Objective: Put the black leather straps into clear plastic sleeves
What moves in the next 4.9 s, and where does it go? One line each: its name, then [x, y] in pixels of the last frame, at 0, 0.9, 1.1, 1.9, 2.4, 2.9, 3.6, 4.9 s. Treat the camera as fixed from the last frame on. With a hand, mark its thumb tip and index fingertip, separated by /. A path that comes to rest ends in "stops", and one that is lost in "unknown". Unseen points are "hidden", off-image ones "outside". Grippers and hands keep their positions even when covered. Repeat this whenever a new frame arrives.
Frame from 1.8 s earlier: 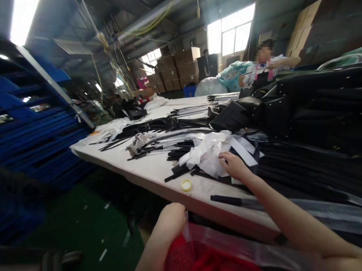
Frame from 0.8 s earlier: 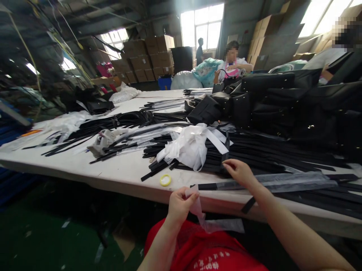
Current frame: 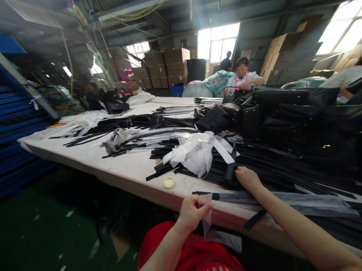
clear plastic sleeve: [209, 233] [209, 224] [228, 232] [223, 219] [208, 235] [213, 248] [218, 225] [226, 211]
black leather strap: [266, 175] [249, 165] [262, 172] [245, 177] [255, 185] [247, 185] [236, 190] [280, 145]
left hand: [213, 206]/[208, 210] [248, 205]/[246, 203] [247, 223]/[246, 222] [220, 221]/[218, 216] [209, 213]/[202, 217] [217, 222]/[212, 227] [215, 203]/[218, 219] [245, 169]/[242, 180]
right hand: [238, 174]/[237, 177] [251, 168]/[272, 171] [278, 134]/[283, 142] [231, 178]/[226, 180] [239, 182]/[228, 187] [224, 194]/[213, 203] [221, 199]/[216, 197] [262, 153]/[241, 156]

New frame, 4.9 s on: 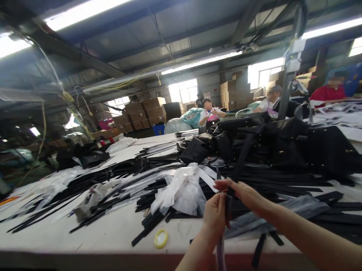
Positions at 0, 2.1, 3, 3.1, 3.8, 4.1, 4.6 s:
clear plastic sleeve: [221, 248] [249, 222] [254, 222] [253, 221] [249, 218] [258, 215] [254, 220]
black leather strap: [239, 166] [246, 228] [249, 231] [248, 230] [246, 226] [251, 226] [248, 229]
left hand: [223, 194]/[227, 206] [210, 270]/outside outside outside outside outside [232, 270]/outside
right hand: [228, 177]/[217, 182] [294, 171]/[288, 178] [296, 178]/[290, 184] [296, 179]/[289, 184] unknown

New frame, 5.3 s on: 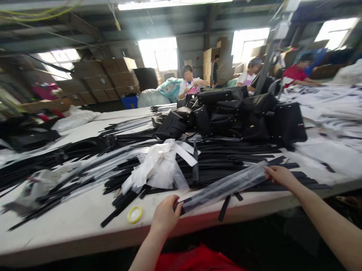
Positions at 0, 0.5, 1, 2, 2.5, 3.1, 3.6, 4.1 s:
clear plastic sleeve: hidden hidden [175, 172] [184, 200] [184, 234] [183, 234] [181, 225] [186, 231]
left hand: [179, 202]/[178, 200] [146, 217]/[135, 212] [179, 187]/[175, 177] [180, 216]/[179, 220] [175, 239]/[184, 238] [180, 213]/[179, 217] [181, 219]/[178, 229] [187, 226]/[183, 237]
right hand: [260, 167]/[265, 175] [224, 204]/[223, 203] [230, 205]/[228, 206] [187, 192]/[175, 185] [176, 240]/[170, 251] [180, 264]/outside [207, 170]/[204, 169] [204, 165]/[202, 166]

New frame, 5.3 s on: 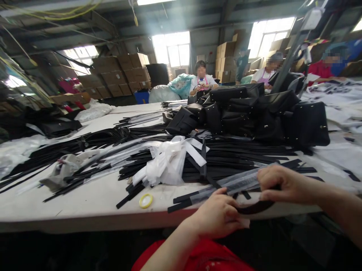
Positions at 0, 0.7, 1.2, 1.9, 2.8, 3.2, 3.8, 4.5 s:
clear plastic sleeve: [243, 223] [222, 235] [216, 226] [201, 217] [216, 233] [213, 229] [196, 213] [203, 214]
black leather strap: [261, 205] [229, 180] [228, 184] [220, 185] [234, 180] [228, 182] [224, 179] [226, 182]
left hand: [243, 231]/[242, 228] [223, 227]/[224, 232] [210, 223]/[206, 229] [198, 210]/[196, 218] [205, 219]/[205, 223] [206, 215]/[209, 219] [198, 205]/[198, 218] [205, 197]/[203, 212]
right hand: [262, 198]/[275, 200] [218, 205]/[208, 211] [210, 194]/[207, 200] [196, 225]/[200, 231] [220, 189]/[210, 200] [205, 200]/[195, 203] [207, 190]/[196, 194] [214, 185]/[203, 183]

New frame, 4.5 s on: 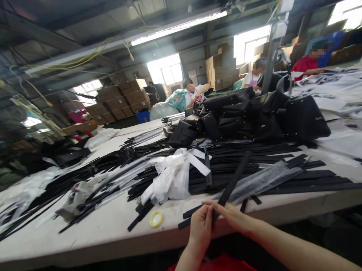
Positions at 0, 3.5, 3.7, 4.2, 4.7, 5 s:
clear plastic sleeve: [212, 224] [256, 187] stops
black leather strap: [229, 188] [249, 190] stops
clear plastic sleeve: hidden [191, 167] [188, 170] [190, 204] [171, 193] [157, 195]
bundle of whitish plastic sleeves: [173, 174] [173, 174] [173, 171] [175, 189] [166, 174] [165, 167]
left hand: [210, 207]/[211, 222] [195, 173]/[197, 173] [196, 180]/[200, 179] [203, 211]/[207, 211] [177, 215]/[181, 213] [162, 221]/[165, 220]
right hand: [217, 193]/[207, 192] [252, 207]/[249, 205] [235, 203]/[233, 200] [195, 202]/[183, 197] [167, 162]/[172, 161] [163, 155]/[162, 152]

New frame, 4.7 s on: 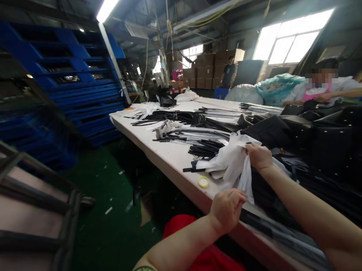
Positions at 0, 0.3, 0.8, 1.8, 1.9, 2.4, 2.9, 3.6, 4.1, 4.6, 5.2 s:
clear plastic sleeve: [245, 179] [237, 171] [243, 226] [238, 228] [240, 231] [243, 221] [241, 227] [256, 242] [260, 237] [260, 239] [265, 239]
bundle of whitish plastic sleeves: [233, 157] [235, 150] [236, 157] [243, 161] stops
left hand: [243, 201]/[248, 203] [231, 193]/[234, 195] [221, 238]/[214, 243] [224, 199]/[222, 196] [236, 212]/[233, 217] [243, 216]/[236, 222] [230, 223]/[225, 223] [244, 229]/[239, 230] [262, 230]/[253, 230] [261, 239]/[251, 238] [261, 242]/[256, 245]
right hand: [244, 149]/[247, 151] [243, 139]/[242, 136] [246, 179]/[245, 166] [232, 243]/[225, 259] [233, 243]/[226, 258] unknown

